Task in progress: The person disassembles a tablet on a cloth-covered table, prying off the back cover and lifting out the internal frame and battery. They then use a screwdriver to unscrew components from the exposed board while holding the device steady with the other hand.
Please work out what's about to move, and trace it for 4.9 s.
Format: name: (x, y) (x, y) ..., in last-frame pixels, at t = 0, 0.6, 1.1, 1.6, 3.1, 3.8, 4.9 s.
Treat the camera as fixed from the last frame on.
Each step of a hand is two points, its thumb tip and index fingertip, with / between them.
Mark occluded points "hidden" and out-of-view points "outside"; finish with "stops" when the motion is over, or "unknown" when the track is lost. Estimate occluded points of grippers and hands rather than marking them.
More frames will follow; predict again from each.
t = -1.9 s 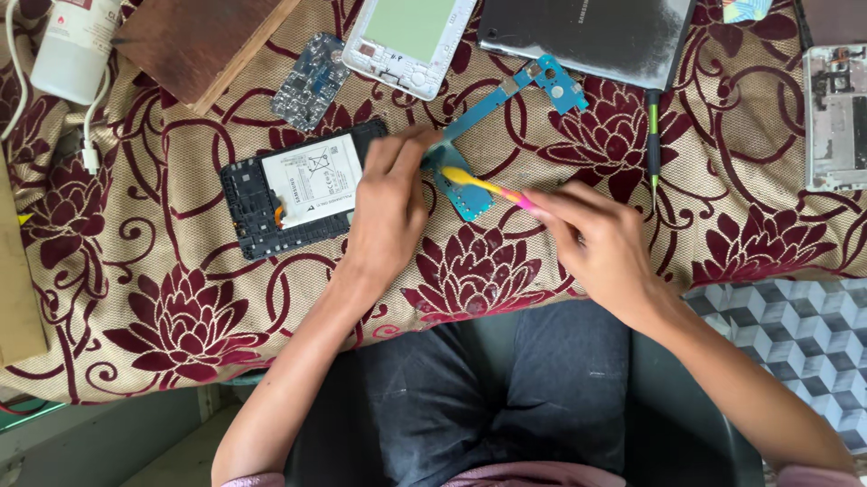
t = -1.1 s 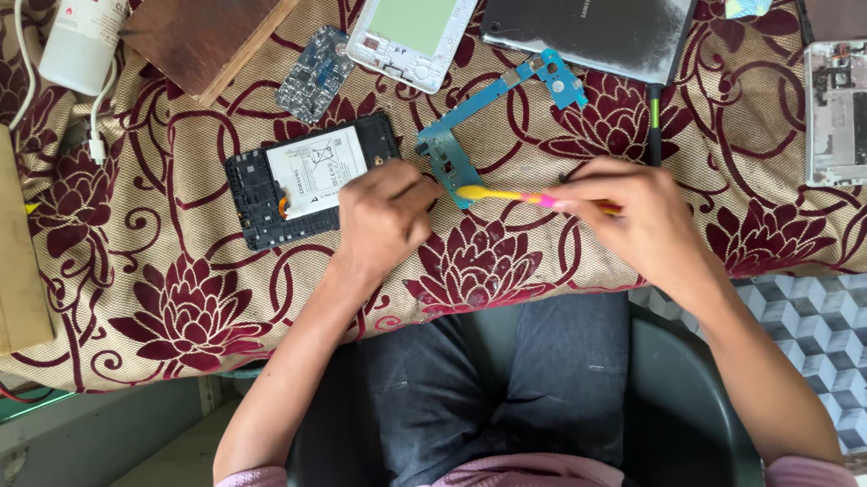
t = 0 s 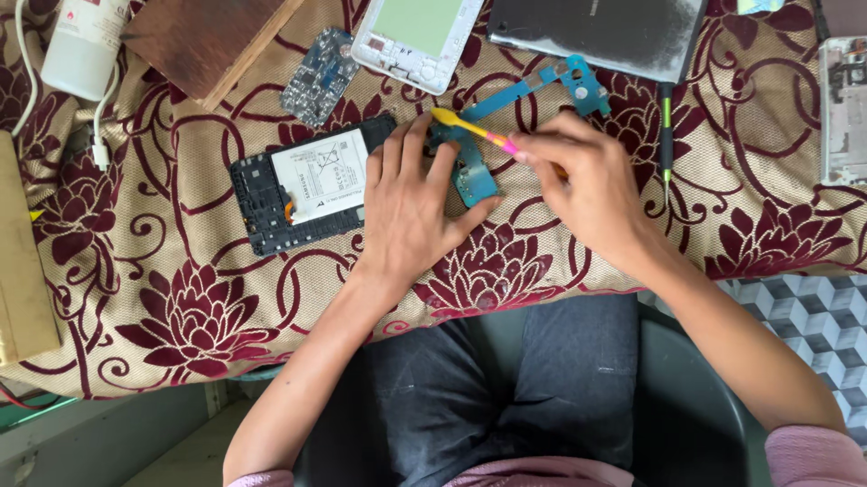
yellow and pink toothbrush: (504, 143) (569, 115) (574, 130) (660, 151) (714, 86) hidden (598, 168)
blue U-shaped circuit board: (499, 100) (496, 106) (492, 108) (494, 108) (591, 114) (669, 20) (593, 42)
black tablet body with white battery: (314, 184) (314, 184) (314, 184) (314, 184) (313, 184) (518, 171) (510, 174)
left hand: (500, 200)/(451, 147) (488, 201)/(445, 143) (481, 203)/(439, 143) (481, 206)/(438, 153) (469, 242)/(445, 132) (558, 233)/(541, 122) (458, 260)/(408, 133)
right hand: (535, 151)/(517, 138) (600, 132)/(581, 123) (606, 156)/(591, 139) (675, 159)/(665, 140) (692, 127)/(673, 123) (734, 110)/(727, 87) (628, 179)/(617, 166)

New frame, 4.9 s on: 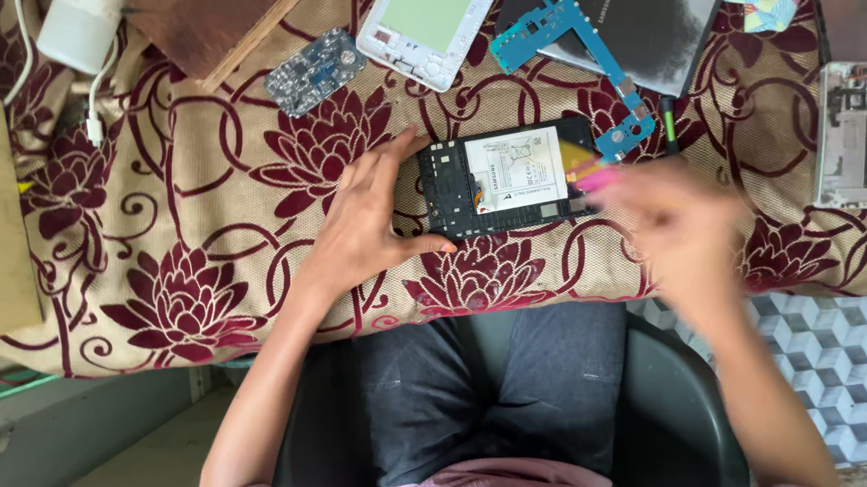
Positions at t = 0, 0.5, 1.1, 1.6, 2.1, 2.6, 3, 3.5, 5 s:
yellow and pink toothbrush: (596, 176) (529, 181) (493, 234) (555, 210) (525, 245) (667, 190) (665, 180) (669, 173) (766, 124)
blue U-shaped circuit board: (596, 47) (596, 47) (596, 47) (596, 47) (596, 47) (596, 47) (596, 47) (596, 47) (497, 220)
left hand: (452, 259)/(410, 128) (455, 257)/(408, 124) (455, 253)/(404, 114) (459, 256)/(410, 118) (458, 252)/(410, 119) (453, 255)/(407, 120) (453, 256)/(407, 122) (447, 256)/(409, 126) (454, 255)/(430, 134)
right hand: (626, 189)/(616, 175) (546, 220)/(529, 189) (525, 247)/(507, 235) (589, 218)/(562, 209) (577, 292)/(548, 249) (688, 199)/(683, 181) (693, 185)/(689, 169) (698, 203)/(689, 171) (531, 227)/(523, 231)

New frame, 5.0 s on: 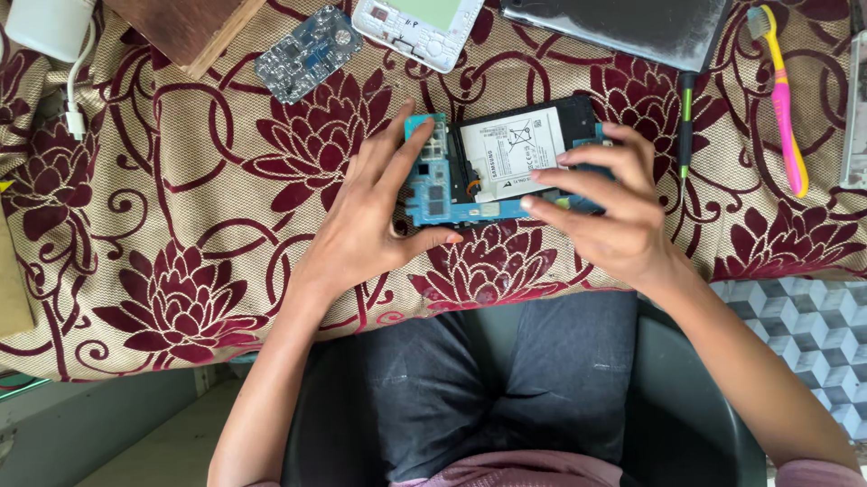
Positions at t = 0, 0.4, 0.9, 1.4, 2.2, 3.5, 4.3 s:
blue U-shaped circuit board: (501, 208) (516, 207) (516, 211) (522, 204) (501, 207) (507, 206) (517, 204)
left hand: (456, 244)/(429, 120) (461, 264)/(443, 140) (452, 256)/(437, 147) (458, 251)/(438, 147) (433, 248)/(427, 149) (437, 248)/(434, 145) (452, 239)/(447, 149)
right hand: (535, 213)/(527, 218) (563, 216)/(550, 186) (573, 227)/(607, 103) (584, 218)/(587, 148) (565, 212)/(578, 148) (582, 210)/(599, 142) (592, 206)/(603, 146)

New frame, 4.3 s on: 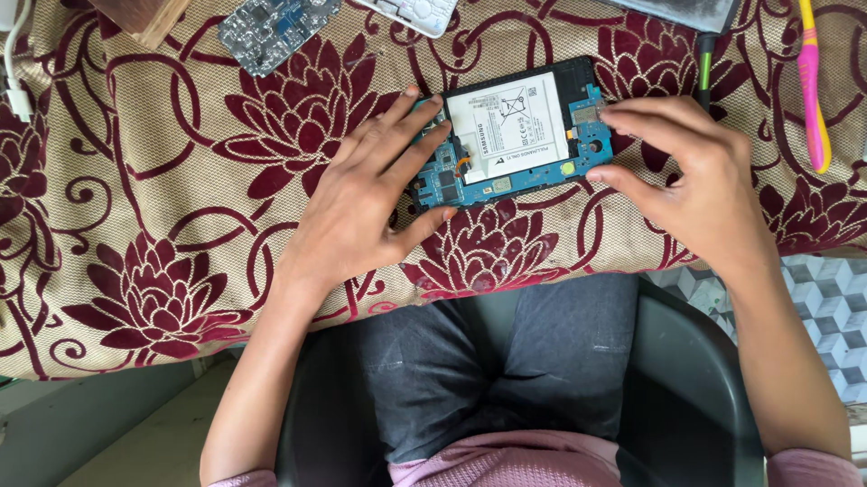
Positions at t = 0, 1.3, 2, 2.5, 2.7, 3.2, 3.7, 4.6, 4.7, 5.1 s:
blue U-shaped circuit board: (515, 181) (505, 182) (504, 182) (501, 181) (505, 181) (501, 187) stops
black tablet body with white battery: (509, 133) (500, 135) (500, 134) (497, 133) (500, 133) (496, 139) stops
left hand: (447, 217)/(440, 122) (440, 206)/(427, 128) (441, 204)/(427, 127) (436, 205)/(423, 128) (440, 205)/(426, 128) (437, 211)/(423, 135) stops
right hand: (592, 180)/(605, 115) (566, 173)/(567, 132) (594, 152)/(582, 130) (600, 145)/(568, 133) (604, 140)/(569, 127) (598, 152)/(575, 135) (601, 149)/(574, 127) (594, 155)/(573, 139) (593, 155)/(569, 138) (588, 145)/(563, 130)

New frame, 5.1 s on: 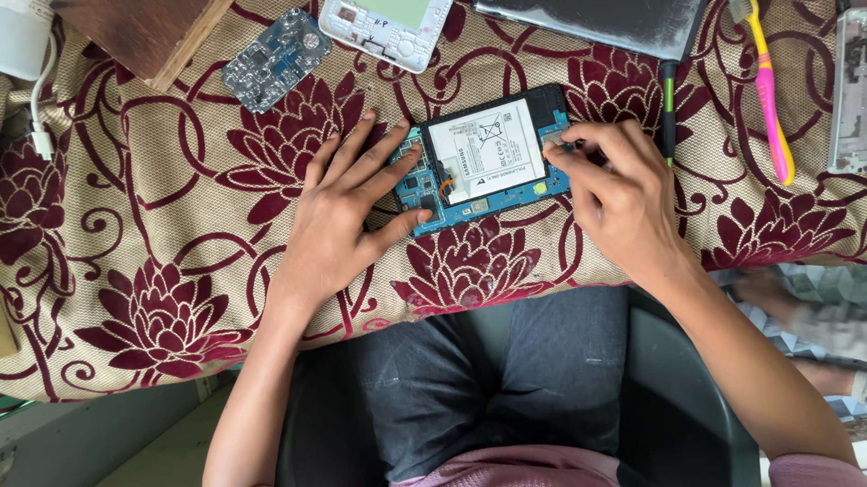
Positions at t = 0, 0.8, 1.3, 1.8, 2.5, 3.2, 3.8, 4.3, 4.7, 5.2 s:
black tablet body with white battery: (485, 156) (484, 149) (484, 150) (477, 155) (488, 204) (488, 204) (515, 195) (537, 188) (553, 183) (482, 66)
white tablet back cover: (385, 18) (385, 18) (385, 18) (387, 13) (492, 100) (532, 215) (477, 157) (481, 152) (485, 141) (481, 27)
left hand: (430, 226)/(415, 156) (429, 211)/(414, 144) (428, 214)/(413, 147) (422, 67)/(417, 32) (349, 98)/(370, 110) (532, 283)/(541, 255) (416, 204)/(361, 116) (456, 233)/(420, 140) (457, 213)/(432, 159) (404, 55)/(399, 53)
right hand: (579, 163)/(553, 149) (590, 158)/(563, 140) (575, 168)/(558, 149) (563, 180)/(550, 151) (588, 157)/(664, 69) (535, 304)/(594, 139) (533, 218)/(449, 101) (509, 241)/(455, 139) (533, 185)/(503, 134) (511, 31)/(521, 1)

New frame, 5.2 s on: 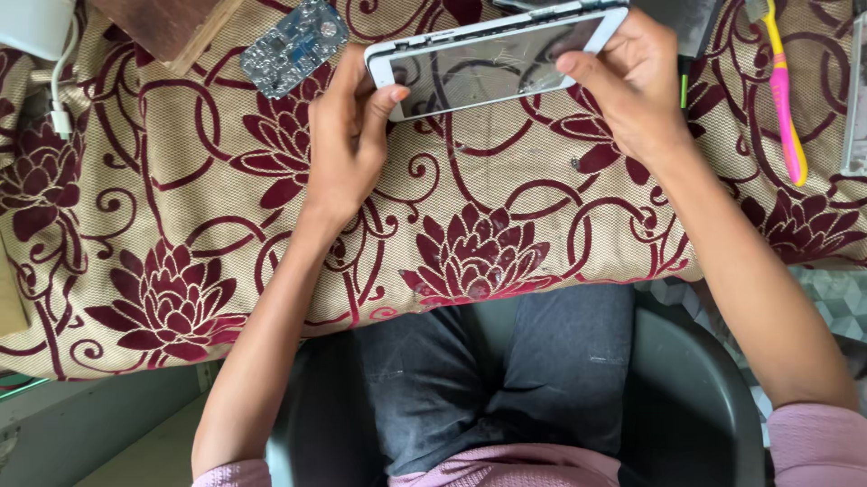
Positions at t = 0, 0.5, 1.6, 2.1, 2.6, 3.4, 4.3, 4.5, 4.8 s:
white tablet back cover: (494, 26) (496, 30) (481, 44) hidden hidden outside hidden hidden hidden
dark gray Samsung tablet: (671, 16) (671, 16) hidden (601, 10) (472, 122) (474, 137) (477, 119) (477, 130) (468, 113)
black and green screwdriver: (683, 89) (683, 89) (683, 89) (683, 89) (683, 89) (639, 187) (644, 148) (644, 140) (646, 129)
left hand: (418, 51)/(412, 49) (461, 49)/(448, 13) (380, 79)/(415, 61) unknown
right hand: (524, 30)/(535, 1) (527, 43)/(539, 5) (526, 77)/(559, 38) (535, 71)/(598, 32) (499, 202)/(433, 66) (610, 178)/(616, 109) (573, 138)/(579, 112) (573, 135)/(577, 119) (525, 184)/(543, 176)

